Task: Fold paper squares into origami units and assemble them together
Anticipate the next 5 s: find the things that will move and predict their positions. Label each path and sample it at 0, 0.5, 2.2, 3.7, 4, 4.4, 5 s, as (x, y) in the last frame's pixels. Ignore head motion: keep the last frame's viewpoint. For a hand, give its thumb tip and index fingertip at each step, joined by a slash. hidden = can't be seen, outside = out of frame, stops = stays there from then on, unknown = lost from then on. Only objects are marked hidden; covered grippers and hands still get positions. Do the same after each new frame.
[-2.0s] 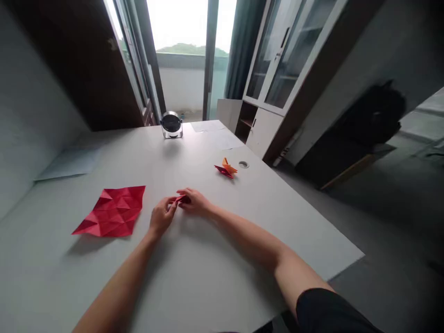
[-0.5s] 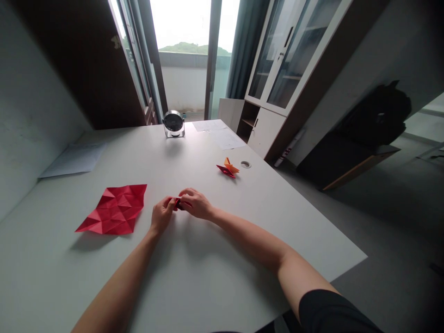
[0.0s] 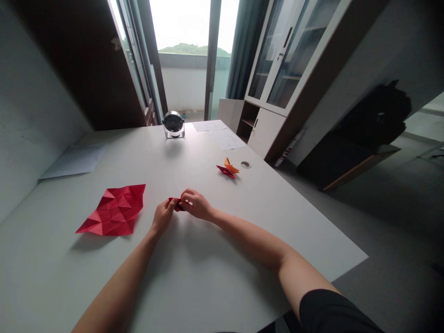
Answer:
left hand: (175, 199)/(178, 207) (176, 200)/(181, 212) (180, 200)/(183, 201) (171, 197)/(170, 198) (172, 197)/(172, 197) (173, 197)/(175, 195) (176, 198)/(177, 195)
right hand: (181, 204)/(183, 205) (180, 207)/(178, 207) (188, 191)/(190, 194) (180, 206)/(181, 206) (181, 204)/(180, 205) (182, 201)/(181, 202) (184, 201)/(182, 201)

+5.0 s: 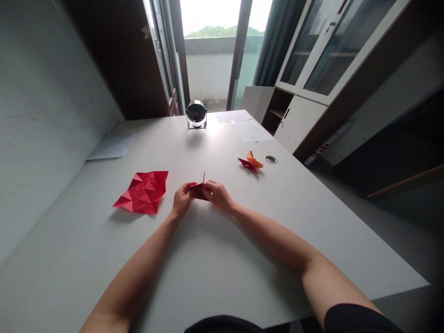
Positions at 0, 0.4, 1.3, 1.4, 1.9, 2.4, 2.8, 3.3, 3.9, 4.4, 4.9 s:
red origami paper: (198, 191) (198, 190) (196, 175) (195, 175) (192, 177) (192, 178) (194, 182) (194, 177) (194, 177) (195, 180) (190, 184)
left hand: (196, 187)/(197, 185) (195, 187)/(198, 186) (182, 180)/(186, 183) (182, 180)/(186, 181) (182, 181)/(185, 183) (181, 181)/(185, 184) (181, 181)/(185, 184) (189, 183)/(192, 185) (192, 184)/(196, 185) (193, 184)/(196, 185) (180, 179)/(186, 179)
right hand: (203, 191)/(201, 191) (204, 190)/(203, 192) (220, 174)/(221, 177) (219, 174)/(219, 177) (203, 194)/(199, 193) (200, 194)/(198, 196) (197, 201)/(192, 203) (199, 195)/(197, 185) (202, 190)/(199, 185) (205, 190)/(203, 191) (198, 201)/(198, 203)

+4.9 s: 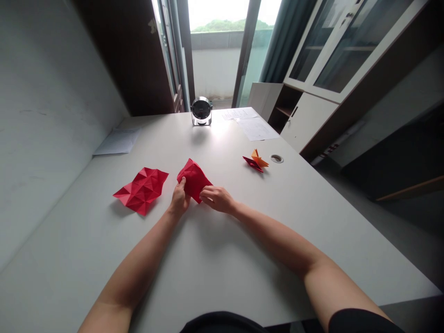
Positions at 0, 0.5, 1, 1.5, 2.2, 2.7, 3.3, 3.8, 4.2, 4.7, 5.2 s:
red origami paper: (194, 180) (201, 186) (200, 183) (210, 188) (163, 165) (153, 175) (141, 186) (136, 186) stops
red origami paper: (253, 164) (253, 164) (253, 164) (253, 164) (253, 164) (253, 164) (251, 161) (209, 176) (206, 183) (202, 187) (197, 189)
left hand: (184, 176)/(190, 176) (189, 178)/(195, 176) (187, 176)/(193, 174) (192, 179)/(197, 179) (144, 166)/(141, 161) unknown
right hand: (202, 198)/(202, 200) (210, 182)/(209, 179) (218, 175)/(218, 173) (224, 169)/(224, 171) (229, 167)/(229, 170) (242, 161)/(240, 163) (257, 166)/(257, 165) (217, 178)/(216, 179) (215, 183)/(213, 184) (216, 183)/(212, 183) (213, 186)/(205, 184)

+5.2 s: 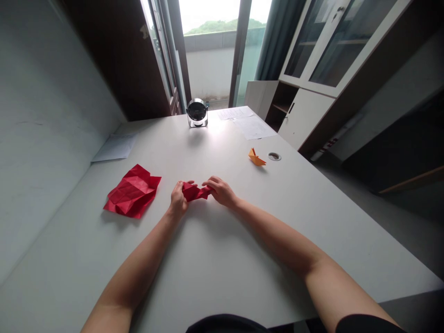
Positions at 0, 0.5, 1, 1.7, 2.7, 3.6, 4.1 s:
red origami paper: (195, 191) (199, 191) (199, 185) (197, 181) (200, 181) (195, 179) (202, 176)
left hand: (184, 181)/(186, 184) (197, 187)/(199, 179) (199, 188)/(197, 179) (187, 180)/(189, 180) (190, 181)/(192, 181) (183, 179)/(186, 179) (205, 191)/(202, 187)
right hand: (210, 188)/(202, 187) (206, 187)/(205, 189) (209, 182)/(209, 184) (212, 178)/(212, 180) (217, 176)/(217, 178) (213, 177)/(214, 181) (217, 175)/(218, 176)

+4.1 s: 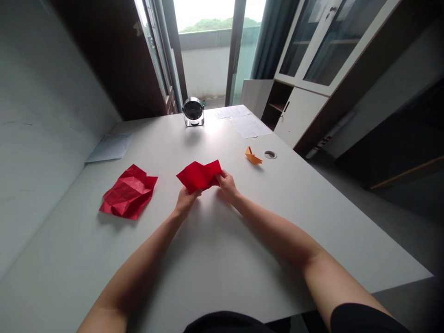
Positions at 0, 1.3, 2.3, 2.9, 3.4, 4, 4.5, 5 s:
red origami paper: (199, 175) (192, 173) (194, 177) (193, 177) (191, 178) (189, 180) (190, 178) (194, 179)
left hand: (202, 189)/(199, 187) (185, 180)/(190, 183) (195, 184)/(196, 184) (195, 184)/(194, 182) (195, 184)/(193, 182) (188, 183)/(185, 182) (189, 181)/(187, 180) (192, 183)/(191, 181)
right hand: (215, 173)/(215, 175) (209, 178)/(208, 177) (206, 186)/(203, 184) (205, 187)/(203, 186) (203, 188)/(202, 188) (199, 200)/(197, 202) (207, 182)/(208, 178) (208, 181)/(208, 182)

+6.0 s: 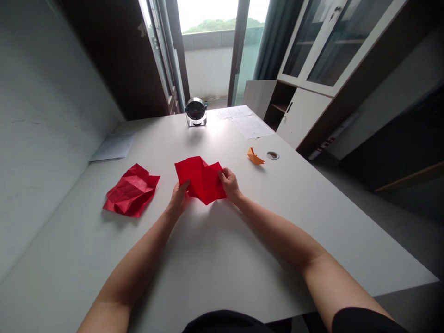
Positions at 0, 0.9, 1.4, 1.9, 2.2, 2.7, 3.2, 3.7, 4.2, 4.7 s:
red origami paper: (201, 180) (203, 179) (204, 186) (133, 183) (135, 191) (124, 194) stops
orange origami boat: (255, 158) (255, 158) (255, 158) (255, 158) (255, 158) (252, 157) (202, 185) (204, 186) stops
left hand: (190, 181)/(190, 178) (185, 178)/(184, 180) (188, 178)/(190, 182) (115, 188)/(106, 188) (136, 182)/(130, 173) (151, 185)/(146, 177) (195, 181)/(196, 181) (198, 186)/(197, 187) (198, 186)/(200, 189) (202, 187)/(202, 188)
right hand: (219, 171)/(220, 176) (220, 169)/(219, 173) (223, 167)/(219, 174) (220, 168)/(219, 176) (238, 160)/(236, 163) (252, 162)/(252, 161) (210, 187)/(208, 188) (213, 186)/(210, 188) (209, 188)/(211, 188) (208, 190)/(207, 189)

